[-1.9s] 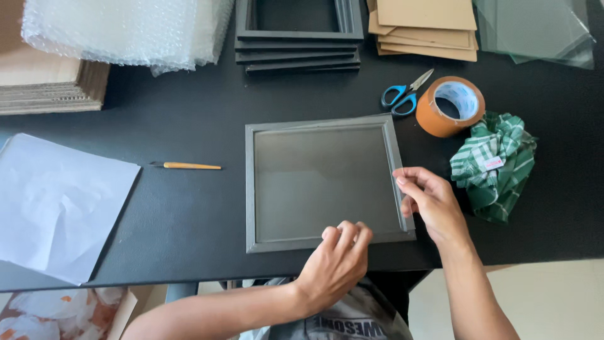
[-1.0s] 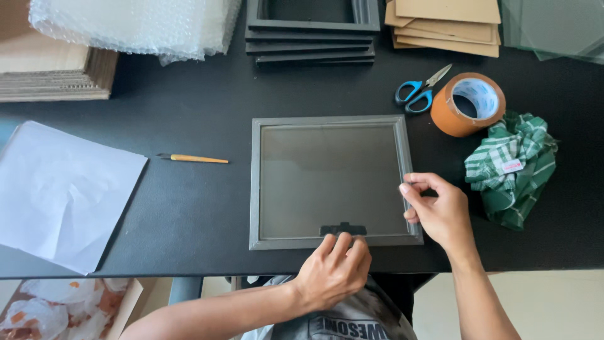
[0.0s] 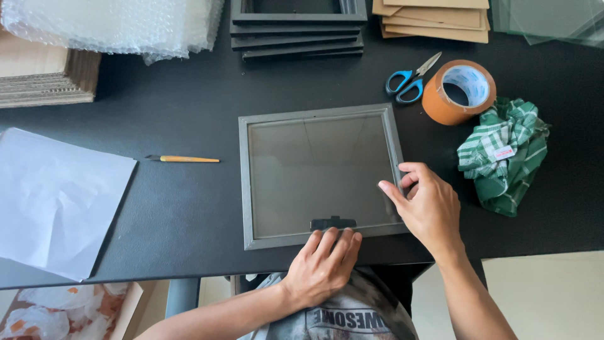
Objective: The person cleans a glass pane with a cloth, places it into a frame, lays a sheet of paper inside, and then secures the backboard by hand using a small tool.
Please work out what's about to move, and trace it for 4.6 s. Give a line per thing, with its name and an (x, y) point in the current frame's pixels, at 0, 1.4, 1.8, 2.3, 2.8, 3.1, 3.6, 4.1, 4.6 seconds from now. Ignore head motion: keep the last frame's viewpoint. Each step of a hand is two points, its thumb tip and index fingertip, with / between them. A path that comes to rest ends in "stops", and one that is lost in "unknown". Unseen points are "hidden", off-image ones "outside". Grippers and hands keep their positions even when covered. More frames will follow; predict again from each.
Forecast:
glass pane: (323, 176) (310, 164) (299, 157) (260, 188) stops
white paper sheet: (57, 201) (57, 201) (57, 201) (57, 201) (60, 197) (53, 198) (42, 195) (141, 145) (307, 130)
left hand: (350, 250)/(358, 235) (325, 211)/(317, 197) (317, 199)/(308, 186) (306, 198)/(299, 193) (118, 211)/(84, 203) (99, 218)/(103, 214) (68, 242)/(68, 235) (75, 209)/(52, 204) (238, 179)/(241, 174)
right hand: (383, 186)/(403, 170) (349, 191)/(353, 173) (343, 191)/(346, 168) (331, 189)/(328, 179) (174, 214)/(169, 206) (131, 202)/(88, 191) (125, 182)/(105, 183) (171, 123)/(164, 122) (360, 112)/(356, 89)

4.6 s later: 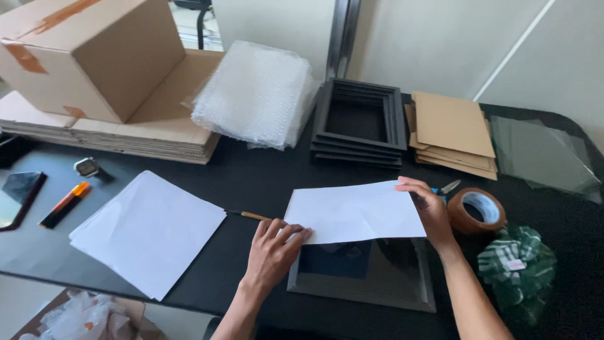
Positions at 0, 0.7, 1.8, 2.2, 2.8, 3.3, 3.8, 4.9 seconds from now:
white paper sheet: (355, 212) (368, 239) (364, 244) stops
left hand: (303, 236)/(308, 231) (320, 279)/(334, 262) (340, 274)/(334, 244) (336, 270)/(331, 242) (337, 263)/(329, 231) (387, 248)/(389, 226) (361, 244)/(359, 220) (362, 256)/(354, 222)
right hand: (396, 207)/(395, 191) (419, 246)/(415, 226) (402, 267)/(405, 247) (396, 274)/(399, 249) (402, 266)/(407, 246) (393, 255)/(394, 233) (394, 254)/(395, 234) (382, 251)/(388, 228)

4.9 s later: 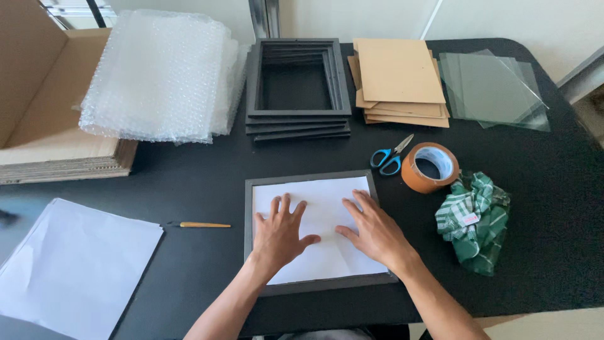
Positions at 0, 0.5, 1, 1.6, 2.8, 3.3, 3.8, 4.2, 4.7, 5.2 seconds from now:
left hand: (318, 240)/(305, 205) (317, 244)/(304, 210) (348, 228)/(349, 202) (336, 231)/(331, 200) (311, 264)/(310, 238) (299, 267)/(295, 242) (305, 261)/(302, 249) (302, 242)/(290, 218) (307, 242)/(299, 222) (309, 245)/(297, 232)
right hand: (338, 231)/(343, 204) (350, 234)/(353, 207) (352, 239)/(355, 215) (352, 224)/(357, 197) (358, 264)/(356, 255) (341, 261)/(340, 253) (335, 262)/(335, 257) (331, 247)/(330, 238) stops

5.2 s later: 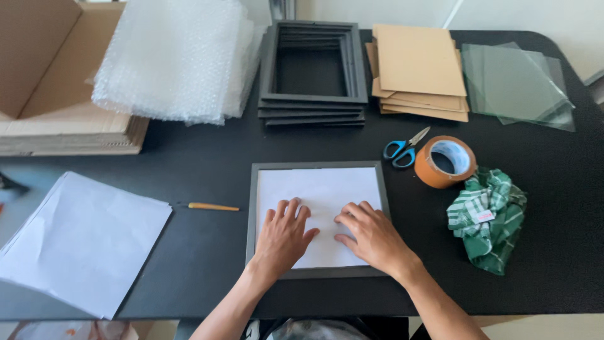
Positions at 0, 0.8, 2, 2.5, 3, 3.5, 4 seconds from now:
brown backboard with stand: (419, 59) (419, 59) (419, 59) (421, 59) (432, 61) (458, 86) (345, 210)
left hand: (316, 232)/(304, 218) (306, 223)/(299, 212) (364, 177)/(366, 155) (404, 98)/(406, 81) (408, 89)/(410, 77) (346, 109)/(350, 108) (259, 142)/(297, 161)
right hand: (340, 236)/(341, 225) (349, 230)/(348, 220) (393, 141)/(395, 136) (424, 93)/(420, 93) (430, 99)/(428, 97) (475, 155)/(469, 151) (425, 219)/(419, 219)

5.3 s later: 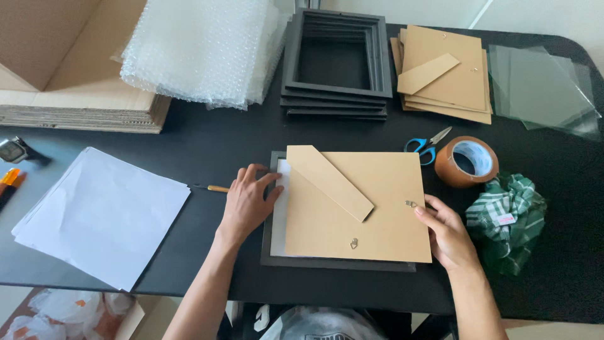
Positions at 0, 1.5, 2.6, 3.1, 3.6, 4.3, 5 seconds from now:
brown backboard with stand: (357, 205) (342, 206) stops
left hand: (279, 189)/(278, 178) (282, 184)/(280, 180) (326, 221)/(329, 196) (323, 215)/(323, 191) (337, 213)/(334, 193) (333, 210)/(330, 193) (308, 183)/(302, 167)
right hand: (413, 210)/(411, 194) (390, 208)/(399, 192) (407, 192)/(410, 193) (395, 207)/(397, 208) (418, 112)/(422, 105) (430, 112)/(433, 90) (326, 227)/(338, 192)

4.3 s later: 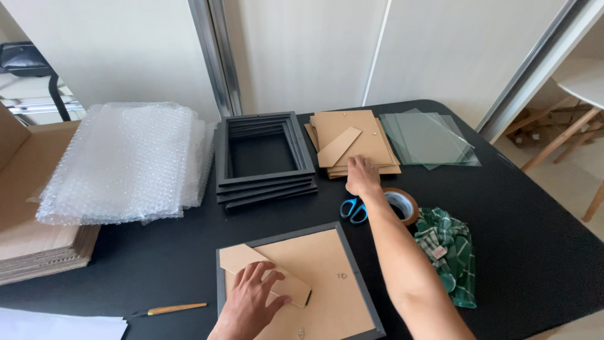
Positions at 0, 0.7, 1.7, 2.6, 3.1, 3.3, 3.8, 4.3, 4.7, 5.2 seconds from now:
dark grey picture frame: (294, 293) (294, 293) (296, 299) (306, 304) (310, 302) (310, 305) (308, 307) stops
brown backboard with stand: (295, 291) (297, 298) (297, 297) (308, 300) (311, 301) (311, 304) (309, 307) stops
left hand: (290, 298)/(283, 280) (257, 278)/(249, 262) (271, 267)/(268, 249) (258, 309)/(249, 306) (288, 273)/(289, 260) (286, 280)/(285, 264) (286, 262)/(283, 243) (287, 264)/(285, 248) stops
right hand: (352, 178)/(349, 160) (285, 322)/(289, 278) (349, 258)/(349, 242) (290, 232)/(287, 224) (343, 223)/(339, 217) (334, 233)/(329, 227) (298, 242)/(294, 235) (295, 241)/(294, 238) stops

